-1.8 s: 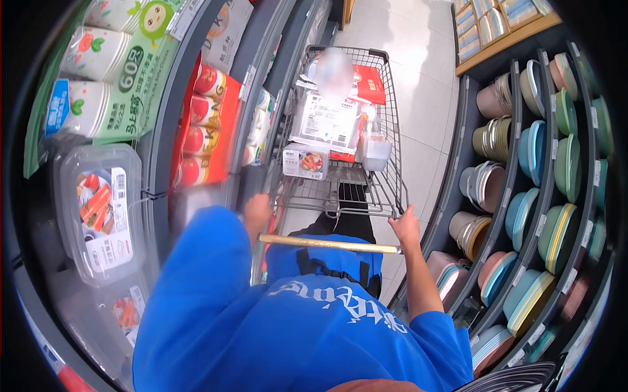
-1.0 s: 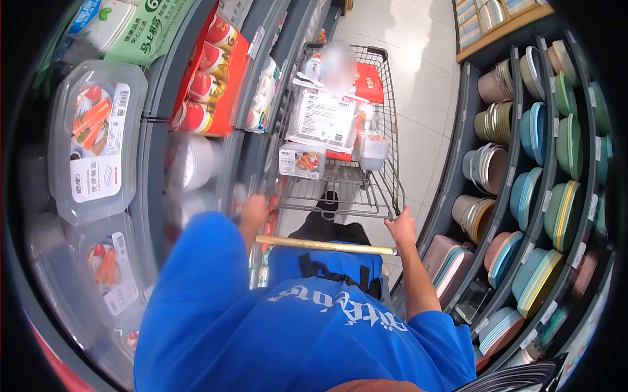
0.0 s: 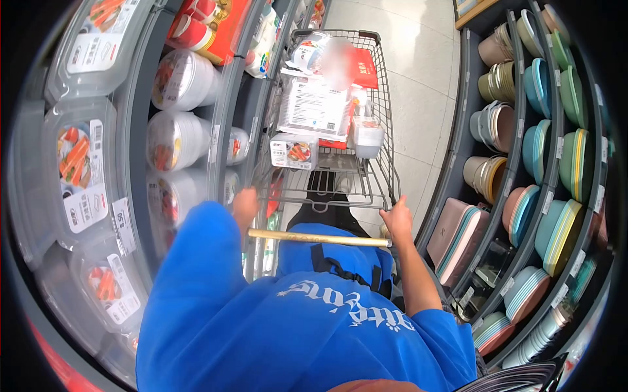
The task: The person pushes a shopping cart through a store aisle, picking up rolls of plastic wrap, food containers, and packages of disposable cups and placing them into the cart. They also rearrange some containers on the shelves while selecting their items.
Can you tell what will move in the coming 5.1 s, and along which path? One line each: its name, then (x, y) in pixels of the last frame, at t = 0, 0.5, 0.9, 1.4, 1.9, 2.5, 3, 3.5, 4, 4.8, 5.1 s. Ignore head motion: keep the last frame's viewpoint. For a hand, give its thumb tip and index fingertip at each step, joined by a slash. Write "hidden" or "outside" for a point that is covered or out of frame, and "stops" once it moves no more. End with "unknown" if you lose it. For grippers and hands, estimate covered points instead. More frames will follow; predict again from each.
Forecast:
wire shopping cart: (327, 135) (321, 155) (318, 173) (313, 202) (309, 228) (304, 241) (301, 255) (299, 256) (289, 257) stops
pack of clear rectangular food containers: (293, 152) (293, 152) (293, 152) (293, 152) (293, 152) (293, 152) (293, 152) (293, 152) (293, 152) (264, 288) (264, 293)
left hand: (254, 203)/(252, 196) (250, 222)/(250, 216) (252, 240)/(252, 234) (252, 261)/(252, 257) (253, 280)/(253, 276) (253, 291)/(252, 286) (249, 298)/(248, 294) stops
right hand: (382, 212)/(402, 200) (376, 234)/(396, 223) (373, 250)/(394, 237) (369, 271)/(388, 260) (362, 291)/(382, 280) (353, 299)/(373, 289) (342, 310)/(359, 299) (327, 295)/(326, 284) (305, 238)/(318, 224) (282, 261)/(288, 249) (289, 263)/(291, 256)

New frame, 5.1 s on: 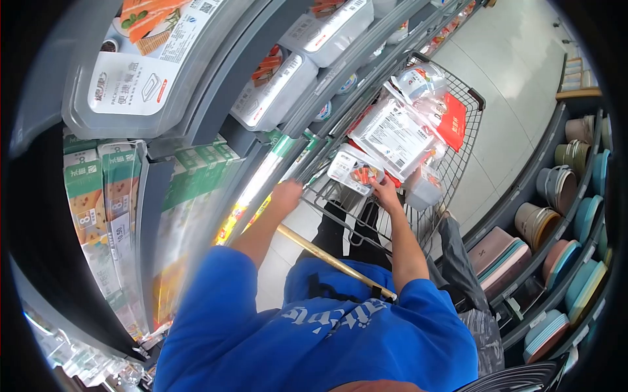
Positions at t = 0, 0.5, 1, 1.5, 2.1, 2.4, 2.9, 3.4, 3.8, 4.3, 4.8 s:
pack of clear rectangular food containers: (355, 171) (358, 186) (371, 175) (342, 127) (318, 103) (392, 161) (399, 192) stops
left hand: (293, 195)/(296, 190) (294, 196)/(297, 192) (324, 193)/(319, 159) (311, 172)/(283, 138) (293, 154)/(265, 124) (359, 196)/(354, 154) (376, 211)/(380, 182) unknown
right hand: (371, 178)/(372, 174) (380, 193)/(377, 184) (393, 198)/(392, 181) (390, 159)/(395, 116) (374, 117)/(376, 72) (420, 182)/(424, 153) (422, 183)/(419, 173) stops

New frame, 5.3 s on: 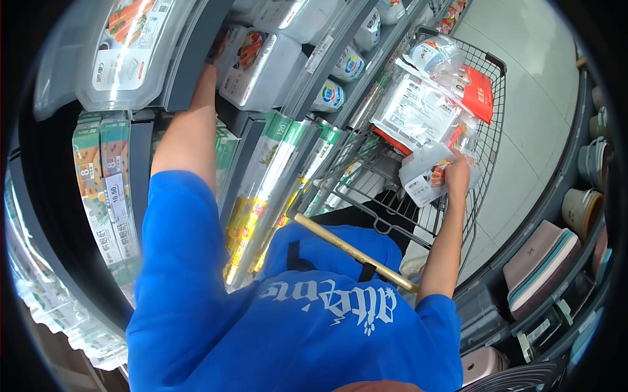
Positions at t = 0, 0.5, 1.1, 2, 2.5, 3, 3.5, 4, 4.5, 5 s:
wire shopping cart: (408, 153) (408, 153) (408, 153) (408, 153) (408, 153) (408, 153) (408, 153) (407, 143) stops
pack of clear rectangular food containers: (427, 173) (427, 175) (428, 174) (414, 143) (324, 55) (328, 51) (447, 145) (433, 173) (443, 170) (443, 170)
right hand: (451, 165)/(451, 149) (450, 167)/(450, 152) (452, 171)/(452, 157) (430, 115)/(432, 99) (282, 5)/(293, 10) (283, 1)/(299, 5) (459, 138)/(459, 137) (423, 150)/(434, 138) (227, 59)/(217, 48) (205, 75)/(205, 62)

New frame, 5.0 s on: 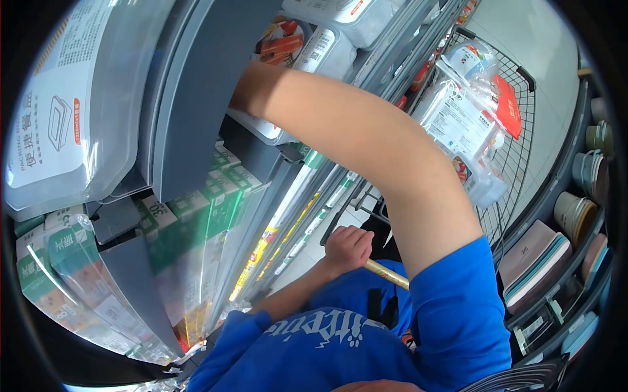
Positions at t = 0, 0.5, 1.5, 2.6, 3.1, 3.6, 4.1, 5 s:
wire shopping cart: (442, 162) (443, 162) (446, 162) (437, 167) (436, 175) (434, 182) (440, 177) (444, 174)
pack of clear rectangular food containers: (299, 64) (299, 64) (299, 64) (299, 64) (299, 64) (299, 64) (299, 64) (307, 91)
right hand: (197, 78)/(195, 57) (182, 24)/(158, 34) (173, 5)/(123, 34) (173, 46)/(170, 54) unknown

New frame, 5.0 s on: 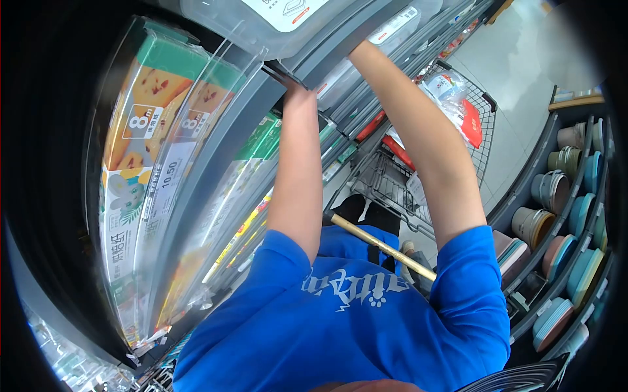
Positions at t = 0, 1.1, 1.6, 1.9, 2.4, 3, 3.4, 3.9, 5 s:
pack of clear rectangular food containers: (337, 78) (338, 78) (331, 78) (325, 71) (320, 70) (319, 70) (321, 73) (337, 72) (332, 70)
left hand: (289, 32)/(276, 28) (291, 37)/(280, 35) (282, 39)/(274, 33) (280, 43)/(276, 40) (282, 44)/(278, 42) (282, 44)/(274, 40) (288, 42)/(277, 39) (353, 90)/(338, 60) (380, 60)/(353, 23)

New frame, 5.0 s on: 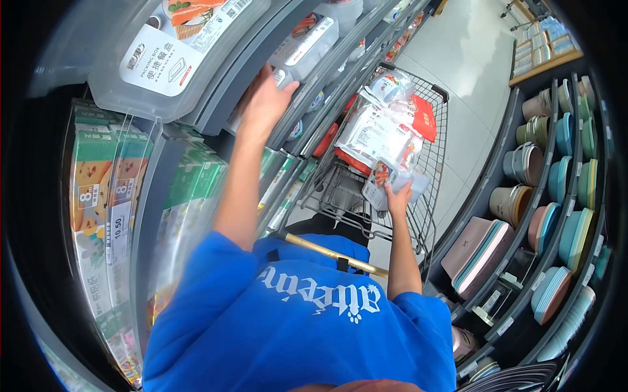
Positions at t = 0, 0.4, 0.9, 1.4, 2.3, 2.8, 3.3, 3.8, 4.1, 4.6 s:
pack of clear rectangular food containers: (386, 183) (385, 183) (386, 184) (388, 185) (405, 188) (302, 117) (269, 101) (256, 108) stops
left hand: (295, 82)/(264, 53) (285, 91)/(260, 67) (301, 104)/(273, 68) (315, 64)/(279, 36) (365, 198)/(357, 171) (256, 135)/(270, 119) (270, 142)/(219, 125) (241, 127)/(209, 117) (243, 128)/(202, 119) (292, 197)/(270, 175)
right hand: (385, 184)/(412, 182) (386, 184)/(411, 181) (390, 186)/(406, 185) (395, 189)/(406, 190) (427, 196)/(416, 178) (366, 100)/(361, 91) (311, 61)/(303, 60) (275, 78)/(283, 53) (279, 82)/(288, 53) (360, 187)/(381, 160)

